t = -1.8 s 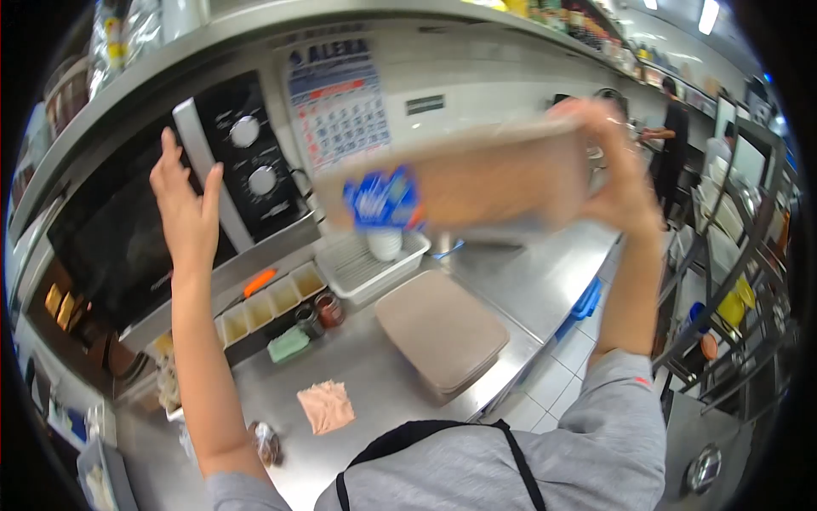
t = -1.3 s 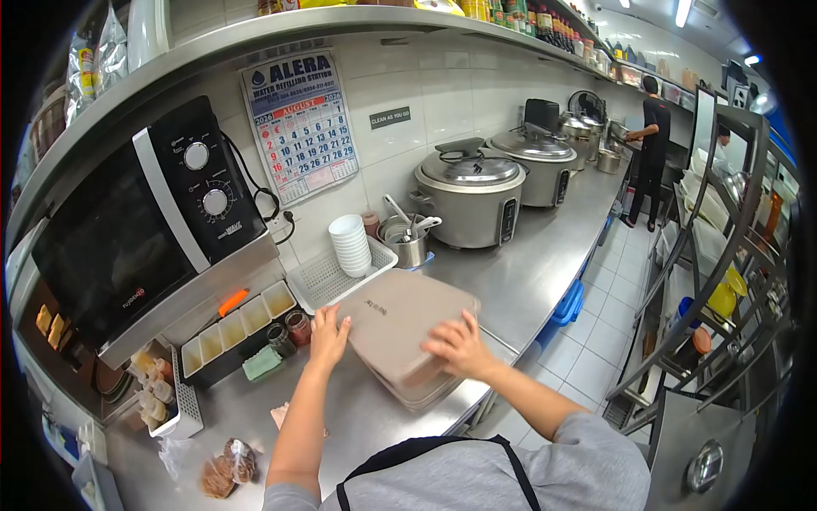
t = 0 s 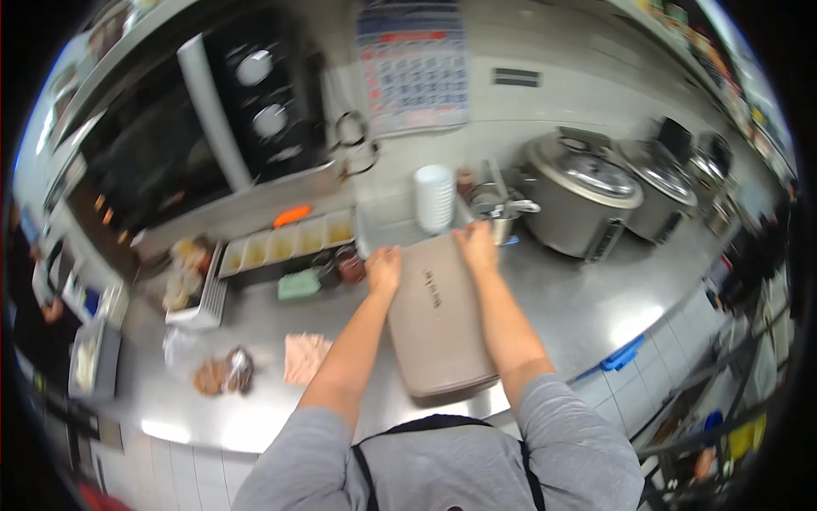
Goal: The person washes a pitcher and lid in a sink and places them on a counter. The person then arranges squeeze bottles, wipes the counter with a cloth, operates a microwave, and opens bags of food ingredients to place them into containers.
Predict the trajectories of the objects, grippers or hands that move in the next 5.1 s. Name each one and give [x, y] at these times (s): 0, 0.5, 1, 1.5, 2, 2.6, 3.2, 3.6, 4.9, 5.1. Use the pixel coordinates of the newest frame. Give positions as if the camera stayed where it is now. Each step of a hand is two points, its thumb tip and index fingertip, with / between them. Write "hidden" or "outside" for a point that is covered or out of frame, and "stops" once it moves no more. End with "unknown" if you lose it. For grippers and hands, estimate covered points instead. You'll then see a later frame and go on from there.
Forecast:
beige lid with black handwriting: [442, 316] [454, 304] [457, 292] [624, 281] [579, 314] [572, 314] stops
small clear plastic bag: hidden hidden hidden [430, 322] [430, 322] [430, 322] [430, 322] [428, 318] [453, 318] [461, 307]
open plastic bag of brown crumbs: [207, 373] [207, 373] [207, 373] [207, 373] [207, 373] [207, 373] [187, 362] [194, 351] stops
left hand: [398, 247]/[390, 252] [389, 240]/[379, 239] [361, 263]/[375, 265] [292, 362]/[295, 354] [289, 384]/[289, 375] [192, 376]/[172, 367] [180, 343]/[186, 349] [202, 326]/[185, 311] [414, 311]/[427, 296] [337, 256]/[340, 245]
right hand: [455, 233]/[469, 230] [454, 234]/[469, 220] [481, 199]/[477, 193] [679, 311]/[684, 309] [611, 359]/[619, 362] [486, 318]/[489, 310] [431, 329]/[434, 325] [431, 345]/[437, 343] [430, 316]/[429, 298] [450, 321]/[446, 314]

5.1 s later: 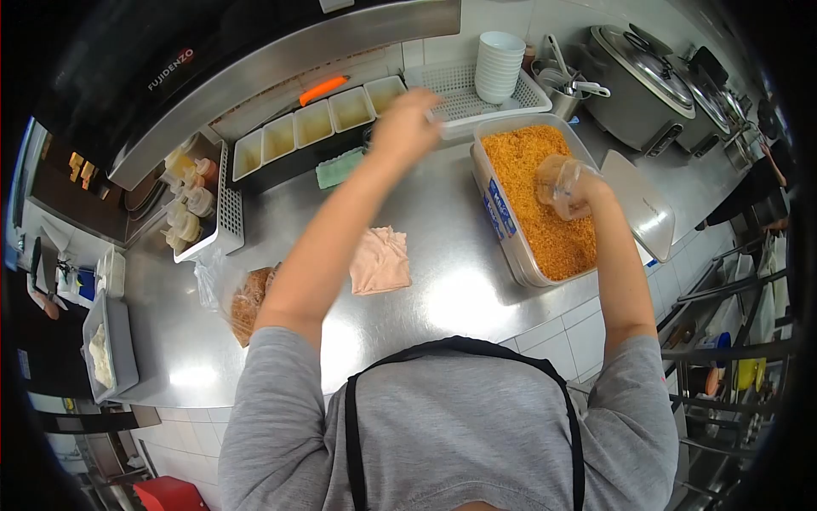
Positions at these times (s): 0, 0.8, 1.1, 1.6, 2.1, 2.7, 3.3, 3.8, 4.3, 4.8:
small clear plastic bag: [564, 185] [562, 225] [562, 226] [562, 230] [573, 215] [582, 170] [562, 177] [586, 198] [553, 199] [561, 202]
small white rectangular container: [313, 124] [311, 120] [308, 116] [399, 132] [477, 202] [538, 208] [529, 205] [479, 173] [311, 217] [312, 219]
left hand: [439, 118]/[440, 104] [309, 133]/[311, 121] [299, 118]/[300, 104] [384, 155]/[370, 140] [469, 227]/[465, 164] [526, 233]/[527, 129] [520, 232]/[517, 128] [475, 210]/[439, 129] [330, 239]/[281, 219] [561, 258]/[568, 249]
right hand: [569, 200]/[560, 192] [548, 233]/[545, 222] [556, 239]/[549, 221] [548, 233]/[546, 222] [565, 219]/[561, 206] [569, 175]/[560, 154] [564, 196]/[541, 163] [571, 207]/[571, 185] [542, 207]/[548, 195] [542, 224]/[543, 212]

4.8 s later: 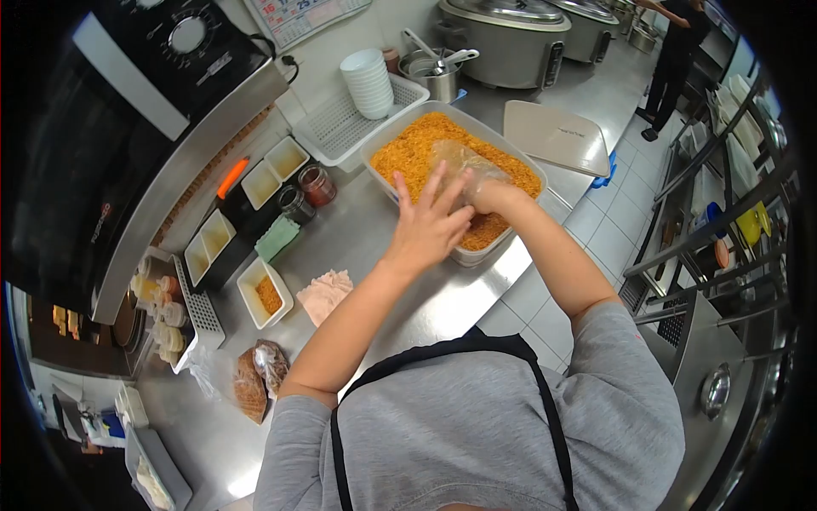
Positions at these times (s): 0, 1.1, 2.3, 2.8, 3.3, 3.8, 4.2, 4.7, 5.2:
clear plastic tub of orange crumbs: [447, 172] [447, 172] [447, 172] [447, 172] [447, 172] [447, 172] [452, 187] [500, 129] hidden
beige lid with black handwriting: [557, 137] [556, 139] [451, 183] [452, 180] [454, 178] [453, 160] [453, 170] [494, 88] hidden
small clear plastic bag: [462, 175] [484, 168] hidden hidden hidden hidden hidden hidden hidden
left hand: [469, 227]/[472, 215] [464, 166]/[457, 163] [352, 156]/[341, 154] [366, 150]/[357, 140] [390, 140]/[370, 115] [482, 189]/[473, 147] [428, 209]/[405, 213] [406, 130]/[393, 130] unknown
right hand: [452, 204]/[452, 192] [603, 165]/[608, 171] [442, 101]/[442, 100] [432, 102]/[427, 101] [427, 95]/[426, 78] [496, 125]/[500, 98] [527, 172]/[528, 167] [551, 245]/[572, 158] unknown

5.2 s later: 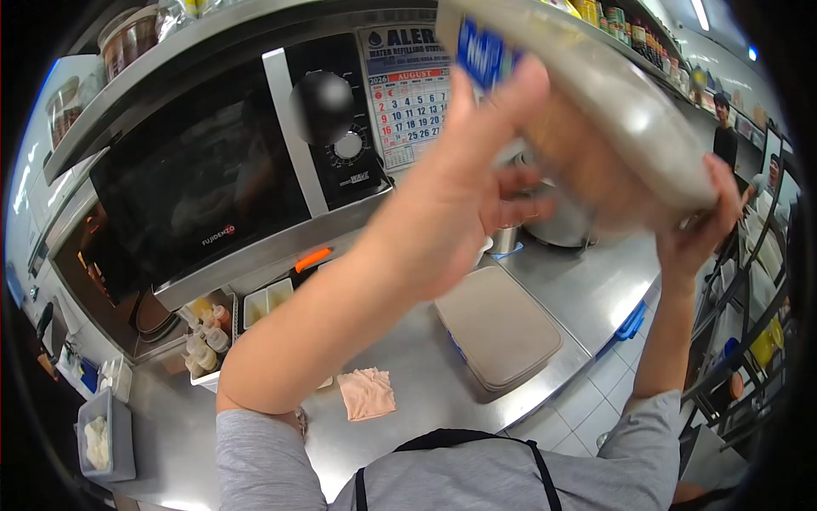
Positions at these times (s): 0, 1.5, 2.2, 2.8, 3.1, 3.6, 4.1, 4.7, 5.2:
clear plastic tub of brown fried flakes: [492, 342] [492, 342] [492, 342] [454, 362] [449, 344] [457, 343] stops
plain beige lid: [498, 324] [498, 324] [498, 324] [457, 338] [467, 305] [549, 292] [515, 308] stops
small white rectangular container: [310, 362] [310, 362] [310, 362] [310, 362] [310, 362] [310, 362] [310, 362] [311, 360] [349, 372]
left hand: [502, 63]/[498, 78] [178, 419]/[185, 405] [239, 411]/[250, 412] [412, 369]/[408, 347] [412, 365]/[405, 343] [384, 386]/[375, 355] [245, 431]/[221, 419] [235, 418]/[215, 406] [209, 409]/[211, 406]
right hand: [656, 183]/[714, 168] [418, 159]/[406, 126] [423, 297]/[427, 296] [378, 316]/[386, 317] [413, 284]/[435, 267] [565, 279]/[578, 294] [536, 300]/[541, 308] [307, 402]/[311, 391] [344, 380]/[343, 374]

